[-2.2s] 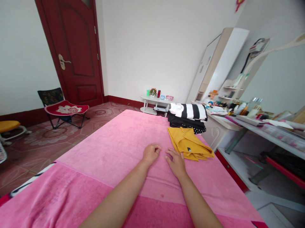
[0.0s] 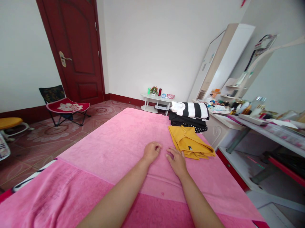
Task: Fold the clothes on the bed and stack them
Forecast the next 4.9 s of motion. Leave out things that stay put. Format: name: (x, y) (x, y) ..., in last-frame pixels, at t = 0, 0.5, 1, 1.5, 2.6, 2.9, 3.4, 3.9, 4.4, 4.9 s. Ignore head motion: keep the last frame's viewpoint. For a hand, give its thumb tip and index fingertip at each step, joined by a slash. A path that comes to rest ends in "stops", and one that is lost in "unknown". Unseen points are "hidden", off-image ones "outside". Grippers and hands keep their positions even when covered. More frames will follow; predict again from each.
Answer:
yellow top: (191, 142) (191, 142) (191, 142) (191, 142) (191, 142) (191, 141) (191, 141) (191, 142) (183, 146) (182, 144)
left hand: (159, 149)/(162, 148) (159, 149)/(162, 148) (159, 149)/(162, 148) (159, 149)/(162, 148) (159, 149)/(162, 148) (158, 149)/(162, 148) (159, 147)/(161, 144) (159, 146)/(161, 143) (164, 147)/(163, 140) (177, 171)/(181, 148)
right hand: (168, 155)/(166, 151) (168, 155)/(166, 151) (168, 155)/(166, 151) (168, 155)/(166, 151) (179, 152)/(184, 146) (182, 151)/(187, 143) (181, 151)/(187, 142) (181, 149)/(179, 148) (179, 151)/(179, 145) (179, 150)/(178, 148)

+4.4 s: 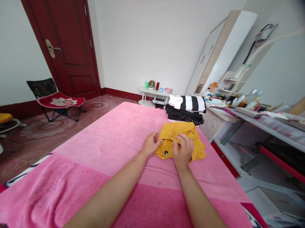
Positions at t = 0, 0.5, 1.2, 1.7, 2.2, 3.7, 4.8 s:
yellow top: (180, 138) (179, 136) (179, 140) (170, 137) (160, 136) (152, 139) (141, 145)
left hand: (161, 140)/(160, 133) (174, 162)/(178, 140) (165, 150)/(171, 141) (145, 125)/(149, 123) (127, 129)/(130, 128) (134, 145)/(140, 136) (130, 137)/(130, 129)
right hand: (176, 142)/(176, 137) (176, 142)/(175, 140) (185, 144)/(187, 141) (183, 143)/(182, 142) (174, 144)/(179, 140) (178, 152)/(174, 142) (175, 147)/(175, 132)

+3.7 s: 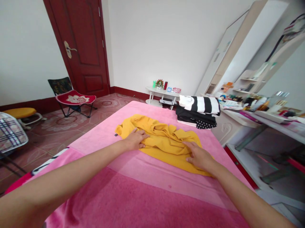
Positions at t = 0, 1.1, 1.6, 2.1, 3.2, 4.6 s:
yellow top: (162, 141) (151, 147) (149, 151) (126, 133) (132, 120) (123, 117)
left hand: (144, 146)/(150, 137) (141, 138)/(141, 130) (136, 164)/(141, 148) (122, 132)/(128, 131) (124, 125)/(122, 120) (147, 113)/(149, 111)
right hand: (190, 157)/(185, 145) (188, 151)/(187, 136) unknown

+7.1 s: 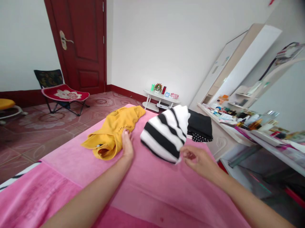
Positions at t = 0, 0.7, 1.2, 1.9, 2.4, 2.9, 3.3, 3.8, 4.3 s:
black and white striped sweater: (166, 134) (157, 157) (153, 164) (135, 179) (139, 184) (143, 199) (138, 195) (171, 148) (174, 186)
right hand: (187, 155)/(181, 150) (176, 165)/(171, 169) (151, 161)/(146, 158) (159, 165)/(164, 153) (219, 166)/(222, 167) (194, 189)/(192, 186) (175, 189)/(163, 180) (248, 152)/(258, 157) (235, 187)/(233, 182)

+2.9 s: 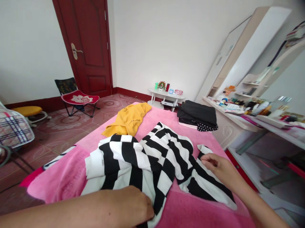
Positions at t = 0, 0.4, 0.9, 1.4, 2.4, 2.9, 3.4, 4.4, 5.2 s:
black and white striped sweater: (155, 165) (151, 166) (174, 125) (179, 159) (194, 160) (197, 177) (152, 124) (134, 122) (130, 126)
left hand: outside (132, 163)/(139, 153) (131, 89)/(124, 88) (116, 113)/(113, 114) (169, 172)/(171, 142) (167, 199)/(175, 176) (113, 120)/(118, 113) (132, 134)/(132, 123) (160, 132)/(159, 127)
right hand: (197, 160)/(196, 159) (181, 163)/(171, 157) (234, 120)/(242, 122) (235, 160)/(233, 156) (223, 139)/(225, 141) (204, 158)/(204, 153) unknown

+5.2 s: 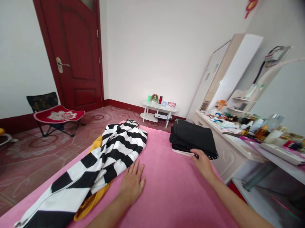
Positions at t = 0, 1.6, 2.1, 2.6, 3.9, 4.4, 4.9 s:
plain black garment: (193, 136) (160, 205) (153, 221) outside outside outside (113, 137)
right hand: (192, 156)/(189, 152) (179, 178)/(184, 170) unknown

